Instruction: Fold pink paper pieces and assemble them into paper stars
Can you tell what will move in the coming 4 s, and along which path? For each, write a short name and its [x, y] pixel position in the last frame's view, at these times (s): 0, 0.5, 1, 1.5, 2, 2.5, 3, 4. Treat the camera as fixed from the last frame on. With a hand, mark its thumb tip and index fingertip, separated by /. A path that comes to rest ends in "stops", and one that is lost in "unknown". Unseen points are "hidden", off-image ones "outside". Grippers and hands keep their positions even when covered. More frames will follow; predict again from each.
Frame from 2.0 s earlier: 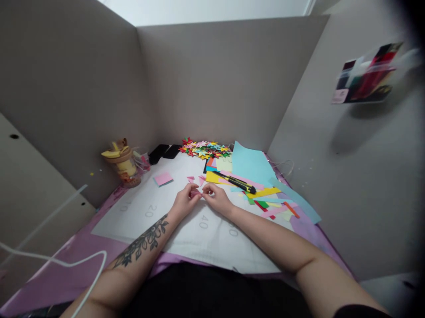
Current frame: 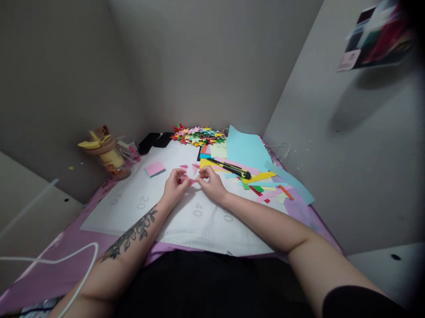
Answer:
left hand: [189, 180]/[186, 173] [191, 182]/[188, 174] [193, 182]/[191, 180] [192, 183]/[190, 183] [190, 180]/[188, 174] [192, 182]/[190, 183] [191, 183]/[192, 180] [194, 183]/[191, 184]
right hand: [200, 178]/[200, 174] [196, 183]/[194, 177] [194, 180]/[196, 179] [193, 182]/[196, 182] [196, 180]/[196, 180] [195, 181]/[195, 181] [195, 179]/[197, 181] [195, 179]/[202, 173]

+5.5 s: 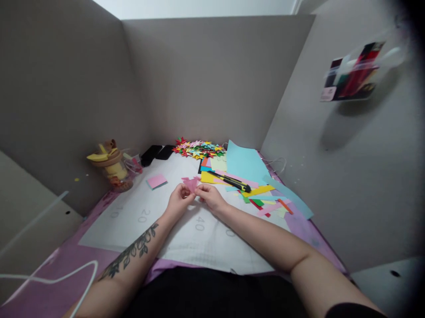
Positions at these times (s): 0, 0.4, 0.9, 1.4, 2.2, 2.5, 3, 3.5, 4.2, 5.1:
folded pink paper piece: [192, 185] [196, 190] [193, 195] [193, 196] [194, 195] [196, 191] [196, 190] [196, 189] [193, 196] [195, 193]
left hand: [197, 194]/[191, 191] [193, 193]/[186, 185] [191, 195]/[187, 192] [194, 197]/[190, 192] [187, 197]/[194, 192] [192, 198]/[194, 194] [192, 196]/[193, 195] [193, 193]/[187, 192] [196, 197]/[193, 191] [191, 192]/[190, 190]
right hand: [194, 191]/[196, 194] [202, 190]/[201, 191] [197, 198]/[198, 196] [199, 197]/[199, 194] [201, 196]/[198, 195] [200, 194]/[199, 194] [199, 193]/[198, 193] [198, 191]/[204, 190] [199, 194]/[203, 190] [198, 199]/[196, 189]

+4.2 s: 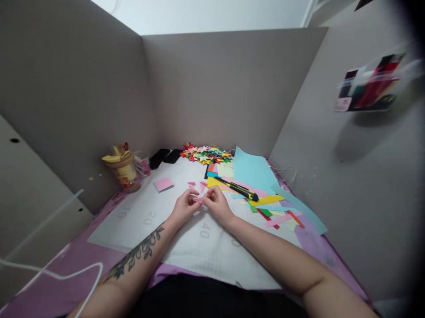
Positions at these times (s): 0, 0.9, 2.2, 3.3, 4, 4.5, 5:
left hand: [202, 202]/[199, 196] [198, 196]/[196, 195] [198, 198]/[198, 202] [200, 201]/[196, 211] [200, 203]/[199, 210] [197, 201]/[199, 206] [197, 201]/[201, 200]

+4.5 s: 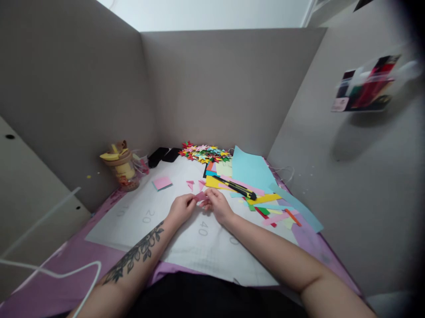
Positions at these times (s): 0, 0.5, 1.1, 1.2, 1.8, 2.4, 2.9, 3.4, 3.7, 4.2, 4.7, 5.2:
left hand: [196, 200]/[197, 204] [195, 200]/[199, 198] [199, 201]/[198, 207] [199, 201]/[199, 206] [196, 202]/[201, 203] [198, 200]/[200, 201] [202, 203]/[202, 204] [198, 199]/[198, 201] [199, 199]/[200, 202] [198, 202]/[198, 204] [201, 203]/[200, 201] [190, 194]/[190, 197]
right hand: [206, 191]/[205, 194] [203, 195]/[203, 196] [202, 200]/[205, 197] [204, 201]/[205, 198] [203, 198]/[203, 199] [204, 199]/[203, 201] [203, 201]/[204, 204] [202, 199]/[202, 201] [203, 199]/[202, 202] [203, 200]/[203, 199] [203, 200]/[205, 199] [207, 196]/[206, 193]

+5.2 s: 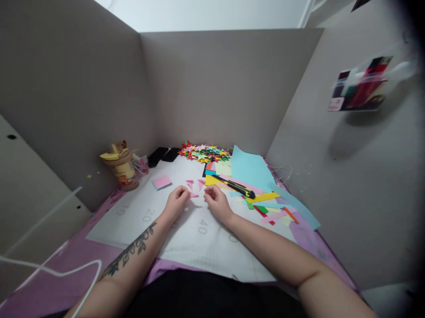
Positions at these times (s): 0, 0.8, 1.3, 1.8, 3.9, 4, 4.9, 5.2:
folded pink paper piece: [194, 195] [199, 198] [200, 193] [198, 198] [180, 184] [182, 183] stops
left hand: [189, 192]/[189, 196] [195, 194]/[195, 197] [189, 190]/[189, 196] [197, 198]/[198, 200] unknown
right hand: [206, 195]/[205, 192] [204, 196]/[203, 189] [207, 191]/[207, 186] [201, 198]/[199, 198] [186, 180]/[182, 179] [186, 179]/[183, 178] [174, 193]/[172, 187] [174, 191]/[169, 184]

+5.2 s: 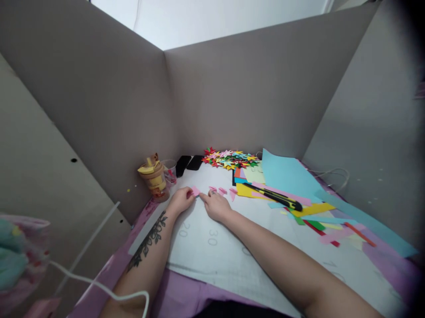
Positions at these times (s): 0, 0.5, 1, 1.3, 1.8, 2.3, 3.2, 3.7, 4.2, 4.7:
pink square paper sheet: [195, 192] [195, 192] [194, 193] [194, 193] [193, 193] [204, 187] [213, 202] [213, 208] stops
black and yellow utility knife: [276, 197] [276, 197] [276, 197] [276, 197] [276, 197] [276, 197] [267, 193] [266, 189] [249, 208] [248, 209]
left hand: [193, 196]/[193, 194] [192, 194]/[192, 194] [190, 194]/[191, 195] [189, 193]/[189, 194] [188, 196]/[190, 194] [181, 191]/[183, 182] [208, 200]/[207, 191] [208, 202]/[213, 200] [204, 207]/[213, 210] [205, 208]/[213, 209]
right hand: [206, 202]/[200, 193] [206, 203]/[199, 194] [206, 203]/[199, 193] [205, 202]/[199, 194] [203, 200]/[198, 194] [213, 188]/[211, 182] [269, 197]/[269, 190] [272, 197]/[265, 189] [260, 212]/[252, 206] [259, 213]/[251, 207]

